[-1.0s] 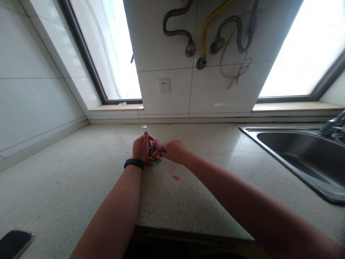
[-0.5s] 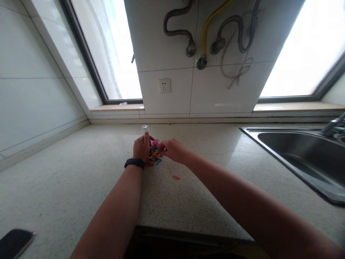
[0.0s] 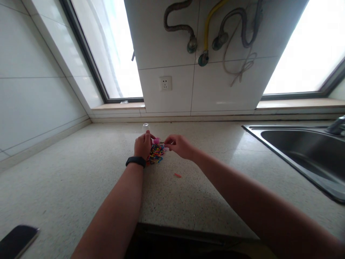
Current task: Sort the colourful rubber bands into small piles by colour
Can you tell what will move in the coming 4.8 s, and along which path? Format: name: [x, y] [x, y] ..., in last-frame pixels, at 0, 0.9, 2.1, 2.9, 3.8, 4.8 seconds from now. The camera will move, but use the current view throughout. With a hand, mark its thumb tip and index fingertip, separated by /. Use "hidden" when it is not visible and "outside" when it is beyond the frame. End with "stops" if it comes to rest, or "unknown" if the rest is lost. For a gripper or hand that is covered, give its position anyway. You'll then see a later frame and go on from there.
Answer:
blue rubber band: [164, 144] [206, 140] [206, 143] [205, 156] [210, 157] [209, 158]
left hand: [148, 132]/[155, 140] [152, 133]/[157, 141] [155, 134]/[159, 141] stops
right hand: [165, 147]/[164, 146] [210, 140]/[209, 139] [211, 145]/[209, 143] [210, 156]/[206, 156] [213, 156]/[210, 155] [210, 157]/[210, 157]

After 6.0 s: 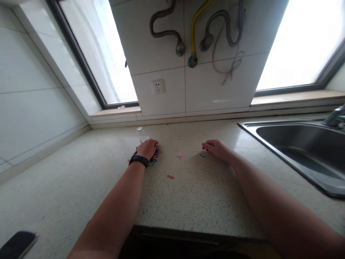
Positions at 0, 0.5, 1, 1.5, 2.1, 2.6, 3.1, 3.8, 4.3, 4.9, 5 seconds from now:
black rubber band: [158, 145] [156, 142] [173, 146] [179, 152] [191, 166] [193, 177] stops
left hand: [156, 145]/[159, 144] [154, 143]/[157, 143] [171, 149]/[172, 146] [173, 153]/[174, 151] [189, 169]/[189, 168] [193, 179]/[195, 181] [188, 172]/[190, 172] [138, 133]/[142, 139] [139, 134]/[144, 140] [142, 134]/[146, 141] [142, 134]/[147, 141]
right hand: [203, 144]/[203, 150] [203, 145]/[203, 150] [202, 146]/[203, 149] [202, 145]/[203, 148] [202, 146]/[203, 148] [202, 146]/[203, 149] [202, 143]/[203, 150] [202, 145]/[202, 149] [191, 145]/[190, 144] [161, 150]/[160, 148] [161, 151]/[160, 150]

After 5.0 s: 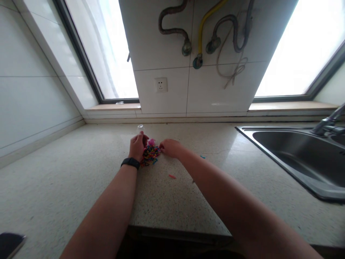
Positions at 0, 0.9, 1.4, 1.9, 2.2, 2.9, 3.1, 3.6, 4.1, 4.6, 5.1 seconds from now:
pink rubber band: [161, 148] [170, 149] [207, 140] [211, 136] [210, 137] [200, 144] [192, 152] [183, 156] stops
left hand: [143, 132]/[148, 139] [145, 132]/[149, 140] [150, 134]/[154, 142] [151, 135]/[154, 143] [151, 135]/[154, 143] [151, 135]/[154, 142] [152, 134]/[154, 142] [152, 134]/[155, 143] [152, 134]/[155, 142] [161, 145]/[159, 149] [160, 154]/[158, 153]
right hand: [162, 150]/[160, 149] [171, 149]/[170, 149] [208, 142]/[207, 144] [213, 139]/[209, 141] [213, 139]/[208, 141] [202, 145]/[200, 147] [192, 153]/[192, 153] [186, 157]/[186, 157] [189, 155]/[189, 156] [194, 151]/[194, 154] [196, 151]/[195, 154]

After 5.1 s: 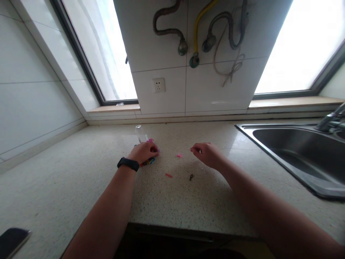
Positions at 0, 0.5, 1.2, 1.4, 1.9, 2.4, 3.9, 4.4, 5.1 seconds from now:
yellow rubber band: hidden hidden hidden hidden hidden [146, 138] [148, 135] [161, 140] [176, 151]
left hand: [158, 154]/[156, 152] [157, 152]/[156, 151] [153, 145]/[153, 145] [152, 142]/[152, 143] [151, 140]/[150, 142] [148, 139]/[148, 140] [147, 132]/[147, 133] [160, 140]/[159, 139] [176, 151]/[175, 150]
right hand: [192, 150]/[193, 153] [194, 149]/[194, 152] [204, 142]/[203, 146] [204, 141]/[204, 146] [208, 140]/[207, 144] [206, 141]/[205, 145] [207, 140]/[207, 144] [209, 139]/[209, 144] [211, 138]/[209, 142]

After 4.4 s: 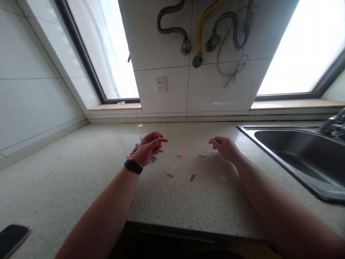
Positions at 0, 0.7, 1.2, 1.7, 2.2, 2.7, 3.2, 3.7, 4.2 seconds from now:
yellow rubber band: [163, 140] [178, 151] [196, 164] [214, 178] stops
left hand: [162, 139]/[161, 138] [178, 151]/[177, 150] [213, 175]/[214, 178] [195, 162]/[202, 163] [150, 136]/[152, 136] [152, 137]/[154, 137] stops
right hand: [211, 140]/[210, 144] [213, 138]/[211, 143] [212, 139]/[210, 144] [211, 140]/[208, 145] [210, 142]/[208, 146] [208, 142]/[207, 144] [167, 150]/[165, 148] [157, 154]/[158, 152] [164, 148]/[164, 148]

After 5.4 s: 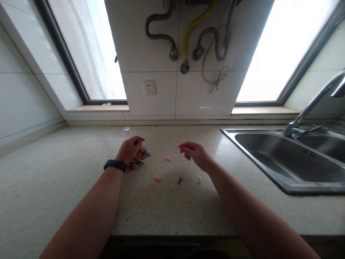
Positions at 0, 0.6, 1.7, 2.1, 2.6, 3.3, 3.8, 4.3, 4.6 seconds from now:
pink rubber band: [179, 147] [171, 159] [170, 160] [170, 160] [170, 160] [170, 160] [170, 160] [170, 160] hidden
blue rubber band: hidden hidden hidden hidden hidden [157, 140] [172, 147] [176, 150] [192, 157]
left hand: [142, 142]/[144, 141] [143, 142]/[146, 142] [144, 148]/[146, 146] [143, 151]/[146, 151] [143, 151]/[145, 151] [156, 143]/[157, 143] [170, 149]/[170, 148] [173, 153]/[173, 150] [188, 158]/[189, 157]
right hand: [180, 148]/[178, 148] [175, 159]/[174, 159] [196, 143]/[195, 146] [195, 145]/[194, 147] [194, 146]/[194, 148] stops

